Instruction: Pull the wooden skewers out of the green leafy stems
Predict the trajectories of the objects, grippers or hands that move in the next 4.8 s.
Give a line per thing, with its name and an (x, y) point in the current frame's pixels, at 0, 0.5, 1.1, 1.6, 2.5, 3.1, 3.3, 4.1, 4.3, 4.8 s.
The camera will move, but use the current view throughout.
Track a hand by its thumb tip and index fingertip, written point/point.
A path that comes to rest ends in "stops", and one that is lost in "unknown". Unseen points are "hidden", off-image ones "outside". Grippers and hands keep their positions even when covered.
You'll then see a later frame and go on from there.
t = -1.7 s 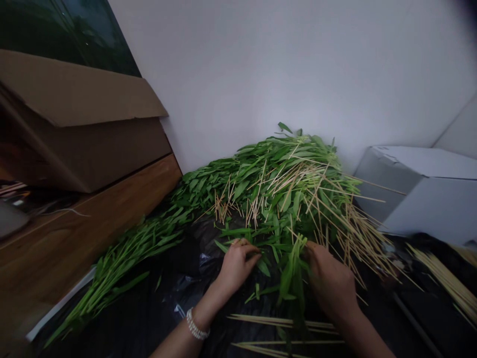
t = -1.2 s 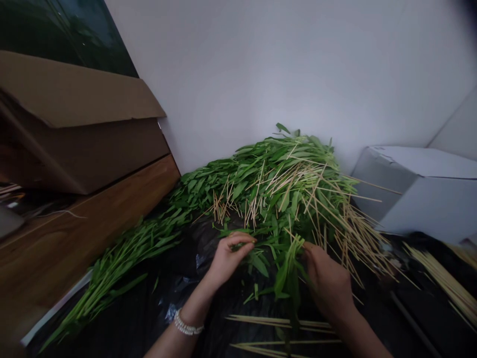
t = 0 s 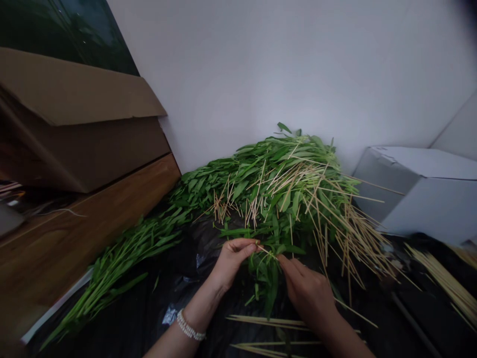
wooden skewer with green leafy stems: (270, 266) (269, 268) (292, 259) (294, 256) (270, 266) (269, 268) (269, 268) (269, 269) (269, 269) (284, 253)
left hand: (258, 246)/(259, 243) (259, 248)/(258, 246) (243, 233)/(248, 234) (260, 260)/(265, 253) (258, 247)/(259, 243) (261, 250)/(258, 246) (259, 249)/(257, 244) (262, 252)/(260, 251) (263, 253)/(260, 251) (239, 231)/(241, 232)
right hand: (287, 269)/(277, 257) (286, 270)/(275, 259) (308, 258)/(299, 251) (310, 256)/(302, 251) (287, 268)/(277, 258) (286, 269)/(275, 261) (285, 269)/(275, 262) (285, 270)/(274, 263) (284, 269)/(274, 264) (307, 256)/(298, 250)

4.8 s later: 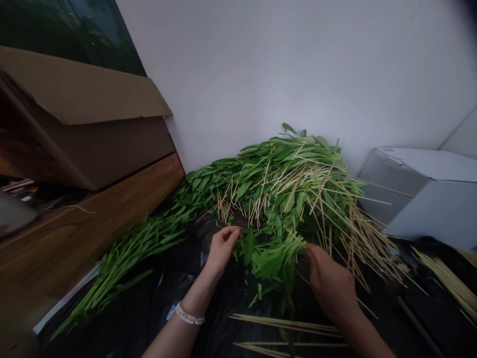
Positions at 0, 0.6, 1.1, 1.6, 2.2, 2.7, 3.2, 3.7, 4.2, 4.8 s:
wooden skewer with green leafy stems: (288, 254) (296, 248) (288, 251) (270, 267) (270, 267) (269, 267) (269, 268) (269, 270) (269, 270) (310, 243)
green leafy sprig: (247, 249) (249, 246) (254, 248) (255, 259) (256, 263) (256, 264) (255, 265) (256, 267) (260, 272) hidden
left hand: (243, 231)/(245, 231) (240, 246)/(244, 245) (243, 234)/(242, 230) (257, 243)/(258, 239) (260, 247)/(261, 243) (262, 248)/(262, 245) (262, 248)/(260, 246) (265, 252)/(262, 250) (269, 257)/(266, 255) (258, 247)/(263, 245)
right hand: (311, 257)/(302, 250) (319, 251)/(312, 246) (310, 255)/(302, 249) (290, 269)/(278, 261) (292, 269)/(278, 260) (289, 270)/(277, 260) (288, 272)/(276, 262) (286, 273)/(276, 264) (286, 273)/(274, 265) (332, 248)/(323, 245)

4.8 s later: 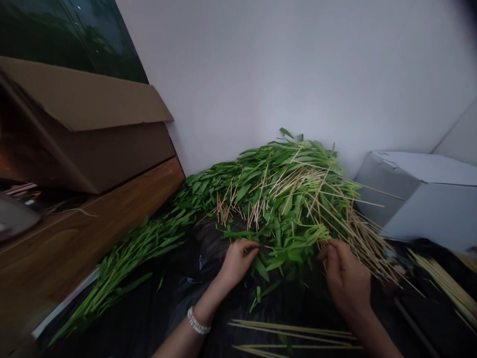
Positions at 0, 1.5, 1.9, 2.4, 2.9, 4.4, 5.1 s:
wooden skewer with green leafy stems: (307, 245) (270, 266) (270, 267) (269, 267) (269, 268) stops
green leafy sprig: (262, 254) (256, 256) (256, 258) (258, 260) (258, 261) (258, 263) (261, 269)
left hand: (258, 250)/(262, 247) (259, 245)/(257, 239) (261, 248)/(259, 245) (262, 248)/(260, 245) (263, 250)/(261, 248) (262, 252)/(260, 249) (267, 257)/(266, 255)
right hand: (328, 249)/(321, 247) (288, 267)/(278, 268) (287, 268)/(278, 271) stops

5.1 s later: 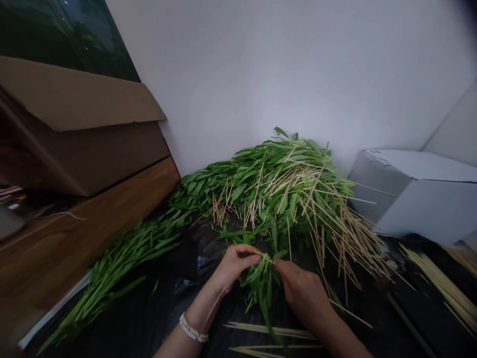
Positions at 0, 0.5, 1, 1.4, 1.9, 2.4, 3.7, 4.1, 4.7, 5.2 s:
wooden skewer with green leafy stems: (265, 271) (303, 241) (298, 241) (294, 244) (291, 243) (271, 260) (264, 269) (264, 269) (282, 252) (303, 238)
green leafy sprig: hidden hidden (236, 249) (238, 250) (233, 243) (243, 252) (252, 262) (251, 264) hidden hidden
left hand: (262, 257)/(261, 255) (234, 243)/(238, 238) (220, 254)/(232, 250) (229, 266)/(238, 260) (220, 228)/(220, 224) (241, 239)/(243, 232) (256, 251)/(260, 245) (255, 253)/(255, 249) (231, 230)/(236, 228) (220, 242)/(230, 226)
right hand: (284, 271)/(272, 267) (321, 247)/(315, 248) (317, 248)/(311, 249) (314, 249)/(307, 248) (311, 251)/(305, 247) (291, 263)/(282, 259) (283, 270)/(273, 272) (282, 271)/(272, 273) (304, 255)/(297, 253) (321, 246)/(315, 248)

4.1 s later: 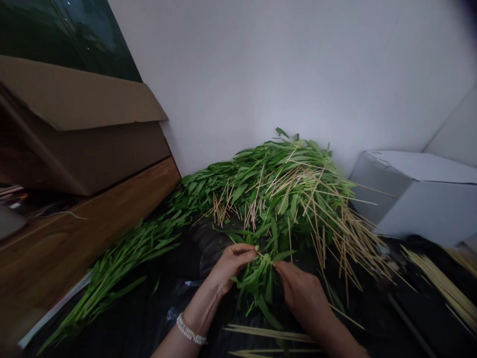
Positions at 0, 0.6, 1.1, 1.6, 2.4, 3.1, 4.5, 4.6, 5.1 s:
wooden skewer with green leafy stems: (265, 270) (283, 253) (304, 239) (295, 243) (293, 244) (293, 250) (278, 256) (279, 256) (270, 262)
green leafy sprig: hidden hidden (247, 250) (247, 250) (248, 252) (247, 254) (232, 251) (234, 255) (241, 253)
left hand: (256, 254)/(256, 250) (232, 231)/(237, 229) (221, 242)/(231, 226) (218, 239)/(225, 236) (232, 247)/(230, 249) (233, 246)/(230, 248) (228, 231)/(227, 232) (233, 232)/(232, 234) (241, 238)/(242, 233)
right hand: (283, 272)/(273, 273) (306, 256)/(298, 254) (322, 247)/(316, 249) (314, 251)/(307, 253) (312, 252)/(305, 251) (312, 258)/(307, 265) (299, 262)/(292, 263) (298, 262)/(290, 262) (290, 268)/(280, 263)

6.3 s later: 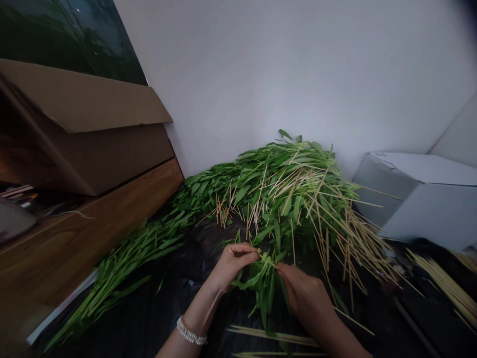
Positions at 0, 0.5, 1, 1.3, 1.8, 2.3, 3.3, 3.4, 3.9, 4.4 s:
wooden skewer with green leafy stems: (267, 271) (273, 264) (280, 258) (273, 264) (268, 268) (267, 268) (263, 267) stops
green leafy sprig: hidden hidden (240, 247) (237, 256) (249, 263) (251, 264) hidden hidden hidden hidden
left hand: (259, 255)/(259, 254) (238, 233)/(244, 232) (238, 241)/(241, 238) (243, 240)/(241, 234) (259, 249)/(258, 245) (261, 252)/(260, 248) (268, 265)/(266, 265) (266, 262)/(264, 263) stops
right hand: (286, 276)/(273, 269) (296, 267)/(287, 265) (300, 264)/(293, 263) (293, 268)/(285, 266) (285, 271)/(277, 272) (285, 271)/(277, 273) (281, 274)/(272, 275) stops

